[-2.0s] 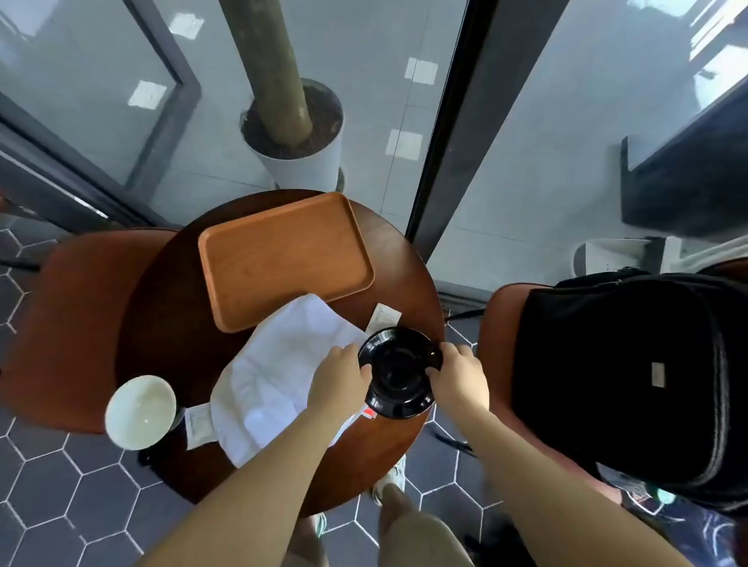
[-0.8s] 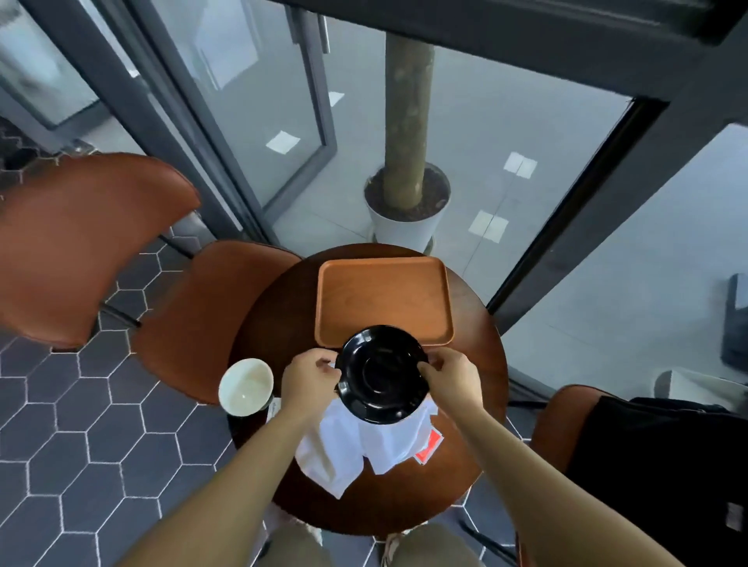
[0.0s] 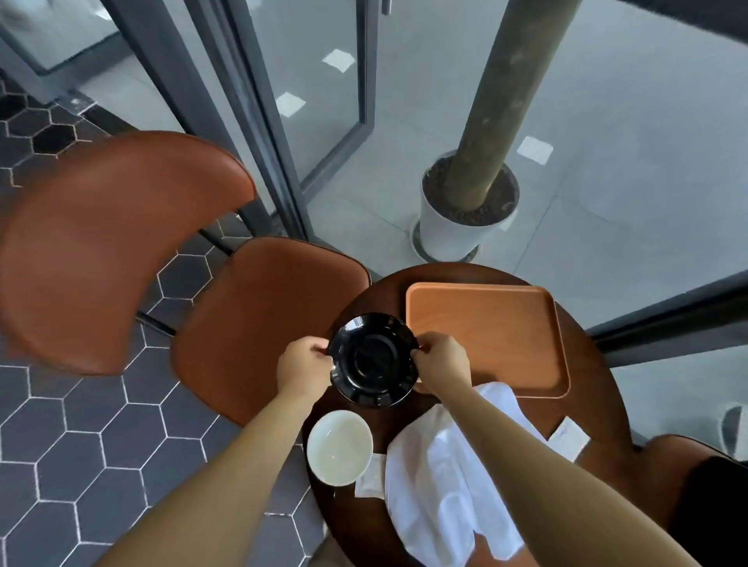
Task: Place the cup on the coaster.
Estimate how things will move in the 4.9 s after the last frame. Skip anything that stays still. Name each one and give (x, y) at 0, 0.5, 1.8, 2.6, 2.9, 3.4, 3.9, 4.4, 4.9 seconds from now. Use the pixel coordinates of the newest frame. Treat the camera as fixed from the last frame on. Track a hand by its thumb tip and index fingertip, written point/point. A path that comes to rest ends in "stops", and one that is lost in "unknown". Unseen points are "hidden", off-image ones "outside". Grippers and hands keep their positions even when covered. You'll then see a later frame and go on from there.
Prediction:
black saucer: (374, 359) (358, 349) stops
black cup with white interior: (340, 448) (340, 448) (340, 448) (340, 448) (349, 453) (368, 451) (372, 428) (375, 354) (368, 341)
left hand: (325, 363)/(331, 347) (315, 352)/(316, 333) (298, 394)/(305, 374) (317, 417)/(325, 378) (323, 421)/(325, 388) (343, 419)/(331, 382) (350, 418)/(333, 382) stops
right hand: (419, 355)/(409, 347) (399, 350)/(395, 341) (397, 373)/(393, 364) (325, 496)/(344, 498) (362, 502)/(370, 500) (379, 497)/(385, 505) (367, 481)/(377, 481) (377, 391)/(382, 398) (369, 375)/(375, 384)

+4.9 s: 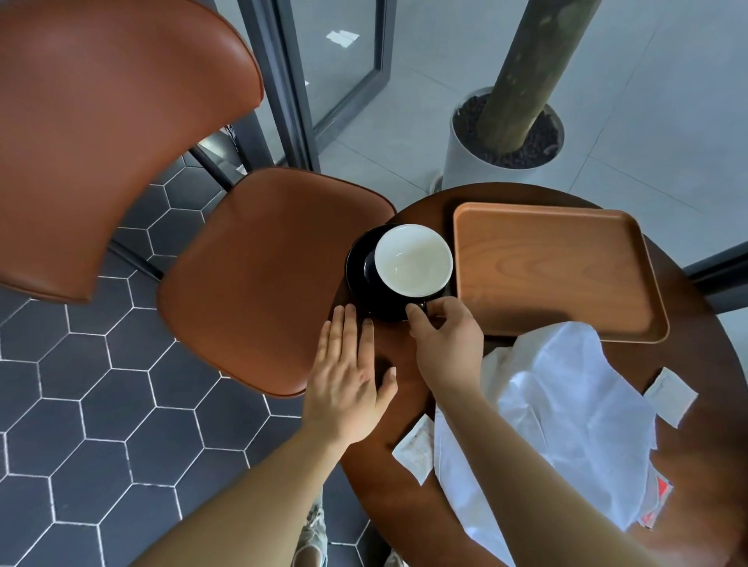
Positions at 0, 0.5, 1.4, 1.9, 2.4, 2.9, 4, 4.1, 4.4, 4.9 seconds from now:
left hand: (389, 364)/(364, 320) (387, 364)/(362, 320) (430, 313)/(393, 307) (397, 310)/(384, 301) (386, 303)/(373, 289) (378, 299)/(368, 289) (371, 299)/(361, 287) (372, 297)/(362, 286) (373, 298)/(360, 284) (378, 377)/(375, 353)
right hand: (416, 304)/(422, 317) (425, 344)/(425, 332) (413, 374)/(419, 350) stops

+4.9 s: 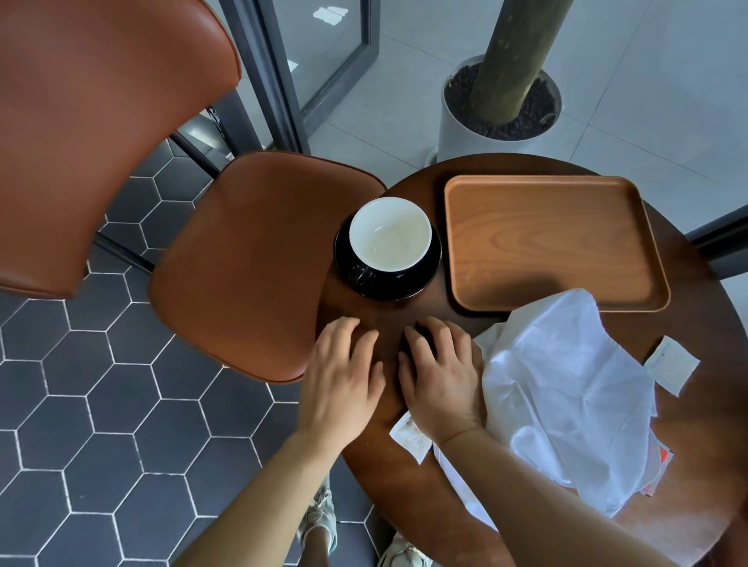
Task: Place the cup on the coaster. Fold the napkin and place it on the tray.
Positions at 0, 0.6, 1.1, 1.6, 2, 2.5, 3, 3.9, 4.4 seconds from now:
white cloth napkin: (556, 397) (556, 397) (556, 397) (556, 397) (544, 416) (573, 420) outside (638, 388) (649, 329)
left hand: (372, 359)/(368, 334) (379, 363)/(369, 333) (394, 366)/(383, 340) (485, 370)/(465, 338) (493, 366)/(479, 349) (503, 375)/(514, 361) (616, 420)/(641, 414) (489, 325)/(506, 335) (508, 325)/(480, 289)
right hand: (409, 351)/(415, 332) (416, 349)/(415, 332) (430, 366)/(420, 337) (581, 393)/(604, 370) (590, 410)/(633, 385) (671, 418)/(661, 394) outside outside outside/(745, 272)

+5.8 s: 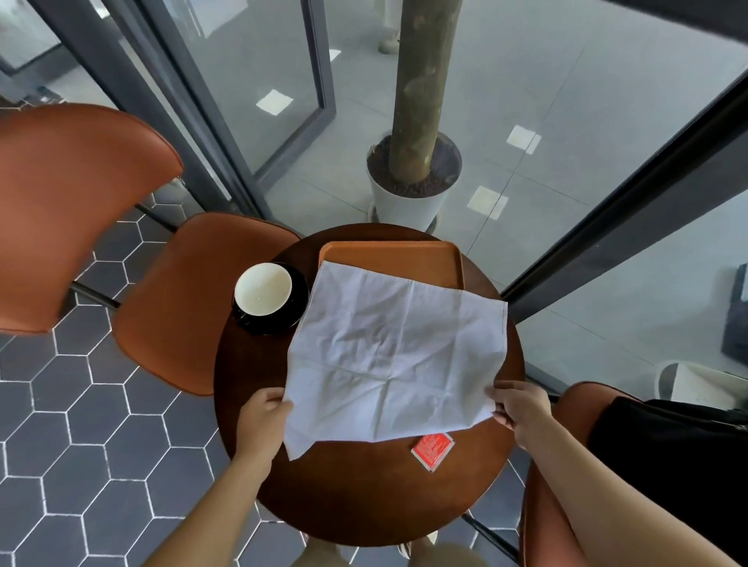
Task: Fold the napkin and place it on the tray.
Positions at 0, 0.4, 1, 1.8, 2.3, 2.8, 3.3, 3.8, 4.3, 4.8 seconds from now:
white cloth napkin: (395, 357) (391, 352) (394, 359) (394, 367) (397, 366) (396, 366) (395, 372) (394, 384) (399, 390) (398, 423)
left hand: (287, 403)/(288, 394) (281, 376)/(267, 365) (272, 441)/(286, 433) (268, 446)/(261, 431) (275, 450)/(273, 433) (273, 451)/(276, 453) (264, 448)/(272, 445) (256, 456)/(262, 441) (253, 453)/(263, 451) (247, 449)/(248, 450)
right hand: (485, 393)/(491, 389) (503, 335)/(499, 329) (482, 413)/(481, 412) (503, 432)/(511, 423) (488, 461)/(494, 455) (495, 457)/(497, 454) (507, 467)/(495, 455) (506, 461)/(507, 461) (535, 468)/(531, 470) (565, 470)/(560, 475)

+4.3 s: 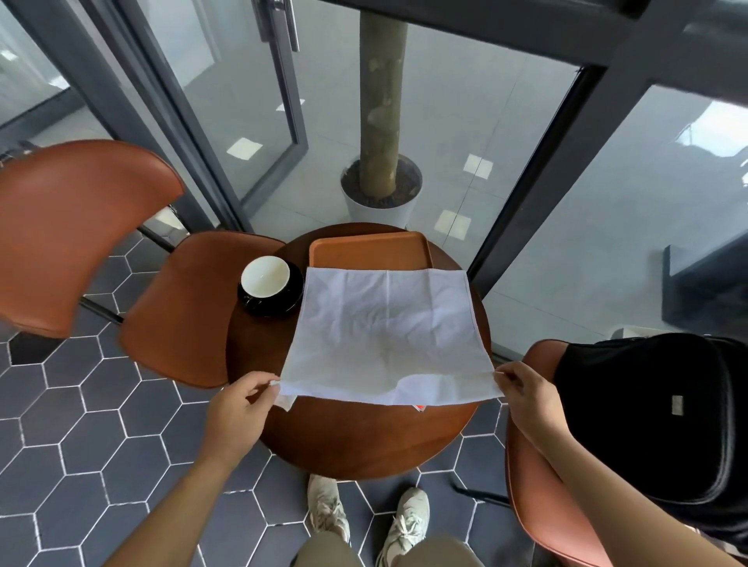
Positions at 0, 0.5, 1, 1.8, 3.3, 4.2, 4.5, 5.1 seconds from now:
white cloth napkin: (387, 339) (389, 363) (391, 354) (384, 347) stops
left hand: (274, 388)/(282, 383) (269, 385)/(271, 384) (273, 361)/(275, 359) (283, 312)/(284, 315) (349, 380)/(335, 355) (349, 392)/(326, 361) (303, 392)/(288, 386) (301, 392)/(293, 385)
right hand: (497, 376)/(494, 377) (518, 371)/(514, 374) (510, 348)/(505, 352) (472, 286)/(469, 291) (380, 362)/(386, 332) (436, 377)/(440, 346) (417, 371)/(424, 341) (412, 371)/(416, 341)

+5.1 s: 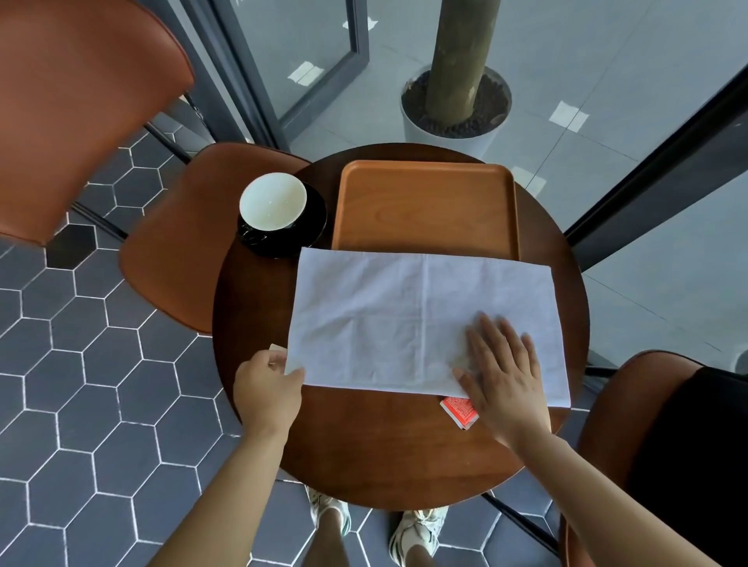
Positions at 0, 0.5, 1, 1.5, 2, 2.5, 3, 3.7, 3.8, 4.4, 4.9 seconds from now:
white cloth napkin: (423, 326) (424, 325) (444, 324) (451, 318) (477, 322) (495, 327) (490, 331) (488, 331) (488, 331) (493, 330) (484, 327)
left hand: (299, 368)/(290, 357) (303, 348)/(293, 330) (367, 343)/(366, 332) (432, 345)/(433, 337) (527, 370)/(538, 365) (558, 390)/(581, 381) (525, 356)/(523, 338) (462, 337)/(439, 288) (445, 348)/(425, 309) (444, 365)/(441, 372) (439, 350)/(419, 323)
right hand: (458, 368)/(472, 326) (415, 333)/(419, 314) (320, 284)/(355, 278) (426, 264)/(440, 270) (503, 270)/(497, 275) (546, 288)/(555, 302) (557, 313)/(570, 291) (520, 357)/(542, 321) (529, 362)/(553, 335) (535, 394)/(548, 370) (537, 399)/(532, 371)

